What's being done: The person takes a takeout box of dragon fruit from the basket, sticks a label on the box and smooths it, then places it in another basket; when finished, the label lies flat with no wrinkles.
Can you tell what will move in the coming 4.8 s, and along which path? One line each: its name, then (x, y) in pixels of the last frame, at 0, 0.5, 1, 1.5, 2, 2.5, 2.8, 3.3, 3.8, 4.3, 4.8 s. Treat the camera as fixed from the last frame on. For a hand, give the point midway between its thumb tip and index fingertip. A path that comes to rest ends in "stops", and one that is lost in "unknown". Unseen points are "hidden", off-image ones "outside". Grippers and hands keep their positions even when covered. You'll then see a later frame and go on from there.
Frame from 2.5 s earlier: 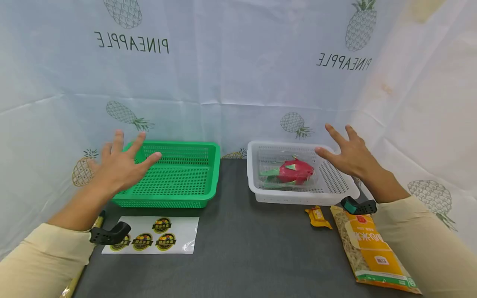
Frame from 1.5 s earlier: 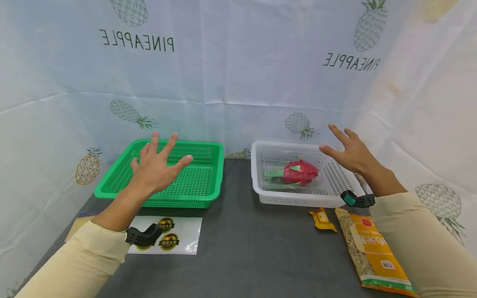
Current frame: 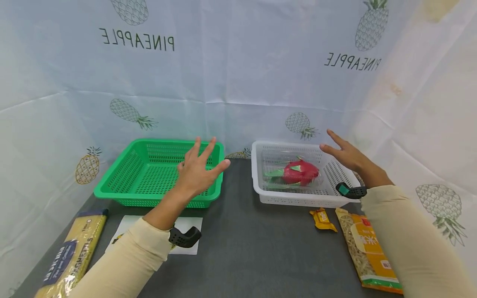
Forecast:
left hand: (220, 149) (237, 154) (253, 161) (263, 167) (268, 172) (271, 175) (270, 177) stops

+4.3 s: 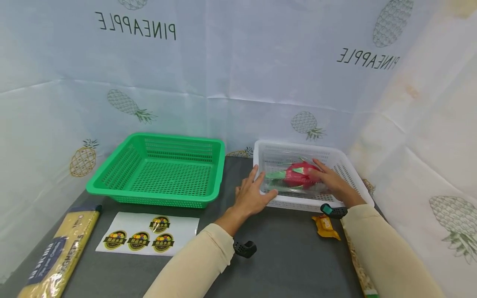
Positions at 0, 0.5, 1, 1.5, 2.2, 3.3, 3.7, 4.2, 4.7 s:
clear plastic box of dragon fruit: (295, 173) (295, 169) (296, 169) (299, 169) (307, 164) (319, 158) (314, 159) (307, 164) (301, 173)
right hand: (314, 165) (319, 157) (320, 155) (325, 156) (341, 153) (356, 146) (352, 147) (344, 151) (339, 159)

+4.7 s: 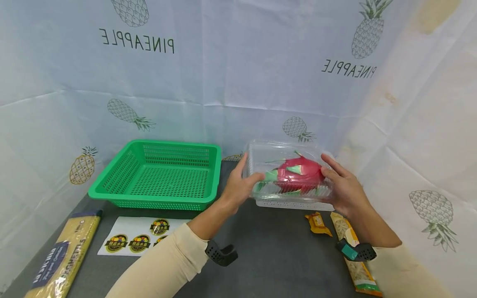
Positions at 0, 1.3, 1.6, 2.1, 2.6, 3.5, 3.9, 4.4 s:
clear plastic box of dragon fruit: (290, 171) (275, 204) (271, 212) (266, 226) (257, 241) (249, 248) stops
left hand: (255, 162) (239, 197) (235, 206) (229, 220) (222, 235) (214, 242) stops
right hand: (324, 159) (315, 194) (311, 203) (305, 217) (296, 232) (286, 237) (290, 224) (288, 206)

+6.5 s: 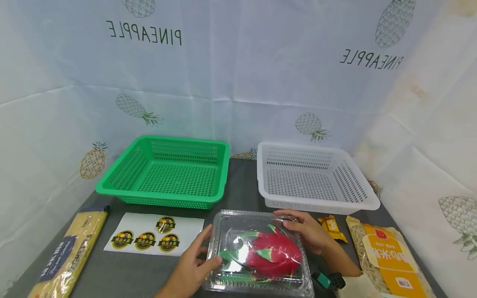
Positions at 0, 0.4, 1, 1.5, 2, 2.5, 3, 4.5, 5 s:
left hand: (215, 241) (198, 230) (179, 219) (165, 209) (157, 208) (158, 215) (161, 220) (159, 219) (158, 216)

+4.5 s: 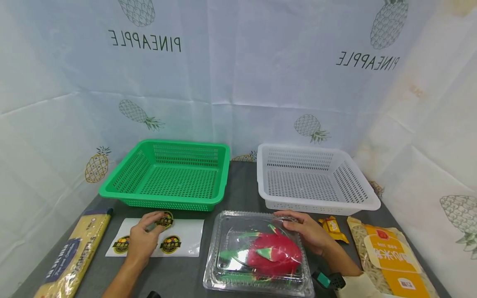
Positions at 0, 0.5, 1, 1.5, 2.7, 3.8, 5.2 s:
round black and gold label sticker: (164, 219) (165, 217) (172, 215) (179, 216) (210, 217) (250, 232) (259, 239)
left hand: (160, 221) (160, 217) (166, 216) (173, 216) (206, 219) (246, 233) (259, 243)

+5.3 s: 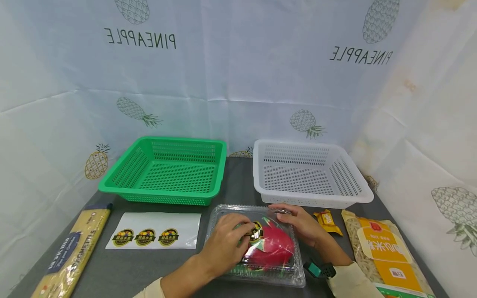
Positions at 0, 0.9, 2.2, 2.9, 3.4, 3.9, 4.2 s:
left hand: (252, 234) (252, 231) (261, 250) (248, 241) (263, 249) (262, 256) (256, 250)

